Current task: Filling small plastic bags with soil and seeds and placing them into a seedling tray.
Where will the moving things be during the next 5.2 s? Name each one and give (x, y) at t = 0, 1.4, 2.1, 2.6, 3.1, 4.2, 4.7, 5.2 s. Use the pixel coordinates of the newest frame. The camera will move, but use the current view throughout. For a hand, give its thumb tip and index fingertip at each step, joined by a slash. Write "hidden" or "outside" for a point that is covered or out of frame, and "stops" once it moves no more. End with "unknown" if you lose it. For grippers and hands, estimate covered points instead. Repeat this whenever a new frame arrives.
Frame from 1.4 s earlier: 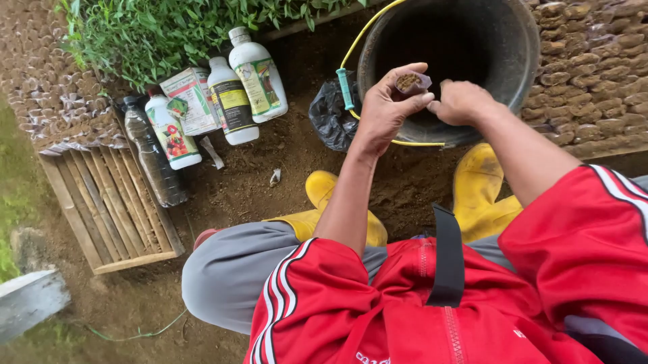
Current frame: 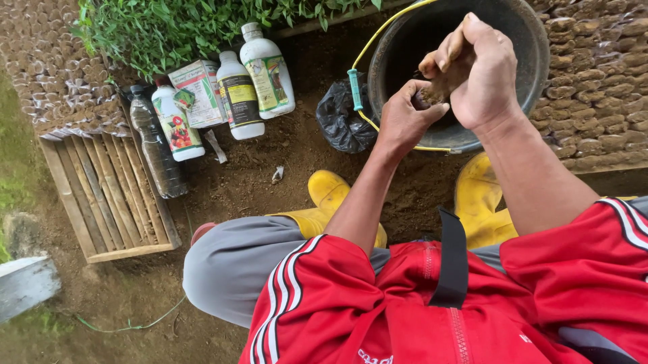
small clear plastic seedling bag: (425, 97) (423, 97) outside outside hidden hidden hidden hidden
left hand: (445, 108)/(436, 96) (434, 115)/(420, 64) (436, 123)/(436, 100) (440, 117)/(438, 92) (438, 115)/(439, 92) (409, 104)/(413, 93) (349, 119)/(354, 112) (345, 126)/(351, 125)
right hand: (466, 19)/(458, 56) (429, 108)/(437, 87) outside outside outside unknown

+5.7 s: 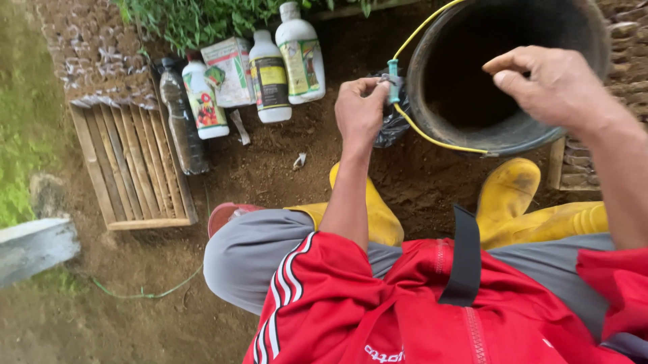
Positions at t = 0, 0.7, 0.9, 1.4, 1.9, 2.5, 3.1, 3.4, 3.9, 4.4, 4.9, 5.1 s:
small clear plastic seedling bag: (391, 82) (489, 79) (482, 81) (471, 82) (479, 73) (428, 76) (430, 70) (431, 75) (437, 86) (463, 92) (461, 82) (461, 82)
left hand: (385, 85)/(385, 84) (460, 87)/(462, 89) (471, 89)/(475, 87) (465, 84)/(467, 86) (467, 74)/(475, 64) (433, 87)/(432, 68) (440, 88)/(437, 62) (437, 99)/(438, 74) (433, 98)/(439, 96) (460, 105)/(469, 98) (464, 108)/(482, 73) (462, 107)/(475, 87)
right hand: (499, 80)/(485, 72) (503, 70)/(501, 79) (497, 74)/(493, 79) (488, 78)/(484, 77) (491, 73)/(486, 74) (471, 78)/(483, 83) (435, 103)/(452, 107) (431, 104)/(443, 111) (513, 36)/(495, 48) (533, 2)/(505, 22) (504, 31)/(496, 58) (497, 38)/(486, 70)

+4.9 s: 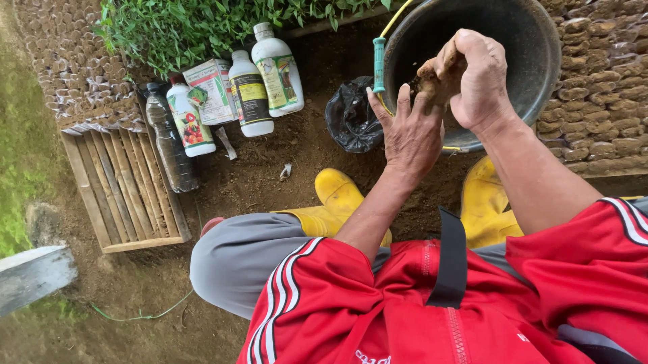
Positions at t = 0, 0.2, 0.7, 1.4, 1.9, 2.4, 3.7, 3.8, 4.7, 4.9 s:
small clear plastic seedling bag: (426, 91) (426, 91) (438, 96) (448, 74) (432, 77) (418, 83) (438, 92) (437, 94) (431, 88) (427, 96)
left hand: (433, 115)/(444, 81) (430, 114)/(440, 94) (429, 109)/(439, 100) (448, 101)/(438, 68) (446, 91)/(439, 59) (434, 91)/(426, 69) (451, 105)/(447, 83) (451, 107)/(448, 86) (438, 103)/(432, 56) (434, 108)/(427, 54)
right hand: (454, 43)/(450, 68) (448, 50)/(442, 80) (445, 112)/(418, 81) (427, 87)/(434, 72) (449, 90)/(437, 60) (465, 73)/(458, 79) outside/(506, 23) (491, 4)/(488, 29) (443, 108)/(431, 68) (430, 112)/(427, 87)

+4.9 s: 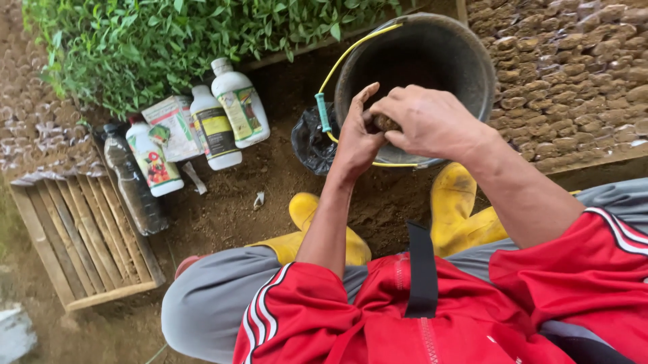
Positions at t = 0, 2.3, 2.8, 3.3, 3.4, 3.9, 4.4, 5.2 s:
small clear plastic seedling bag: hidden hidden hidden hidden (305, 115) (370, 66) (394, 77) (391, 86)
left hand: (391, 132)/(377, 82) (403, 141)/(395, 134) (323, 129)/(313, 123) (307, 121)/(311, 119) (300, 120)/(305, 121) (361, 82)/(362, 78) (374, 90)/(373, 83) (379, 91)/(382, 93)

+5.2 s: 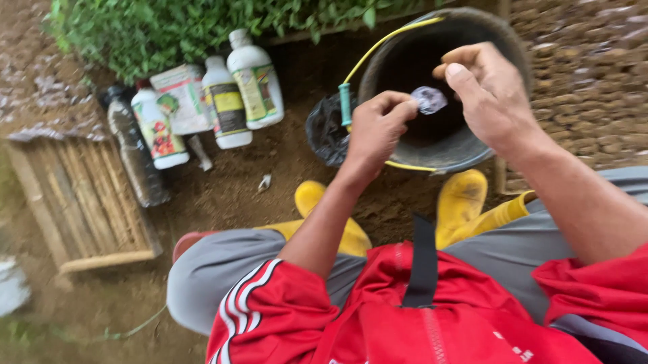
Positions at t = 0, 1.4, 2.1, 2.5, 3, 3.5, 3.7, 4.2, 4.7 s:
small clear plastic seedling bag: (428, 100) (426, 84) (428, 82) (428, 81) (424, 83) (391, 89) (385, 89) (389, 88) (394, 105)
left hand: (414, 104)/(417, 107) (396, 90)/(402, 86) (415, 95)/(422, 73) (407, 92)/(415, 78) (406, 96)/(419, 76) (394, 102)/(392, 81) (389, 110)/(389, 81) (388, 120)/(392, 87) (383, 131)/(400, 106)
right hand: (451, 71)/(443, 67) (447, 76)/(439, 88) (446, 75)/(440, 81) (453, 71)/(445, 74) (444, 77)/(441, 85) (446, 90)/(455, 100) (420, 110)/(426, 94) (394, 131)/(404, 126) (403, 118)/(406, 125)

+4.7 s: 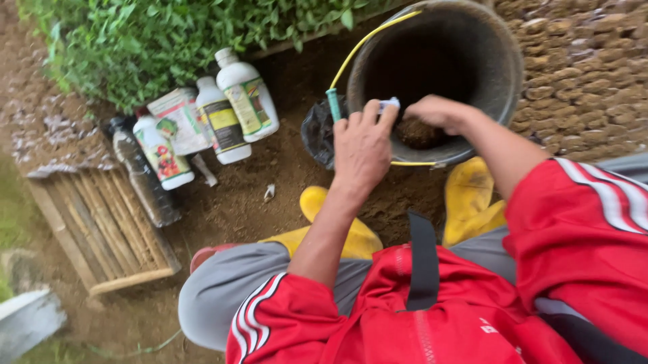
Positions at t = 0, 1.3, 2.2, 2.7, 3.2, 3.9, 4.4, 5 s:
small clear plastic seedling bag: (388, 105) (398, 103) (399, 95) (398, 91) (384, 104) (384, 99) (393, 105) (400, 112)
left hand: (380, 132)/(394, 105) (392, 119)/(401, 103) (409, 113)/(393, 78) (411, 110)/(403, 86) (400, 104)/(396, 97) (399, 110)/(387, 79) (408, 118)/(402, 94) (421, 124)/(415, 105)
right hand: (401, 114)/(406, 119) (435, 101)/(399, 68) (391, 111)/(386, 93) (439, 95)/(394, 82) (425, 88)/(432, 86) (390, 115)/(399, 119) (434, 32)/(444, 55) (410, 48)/(406, 92)

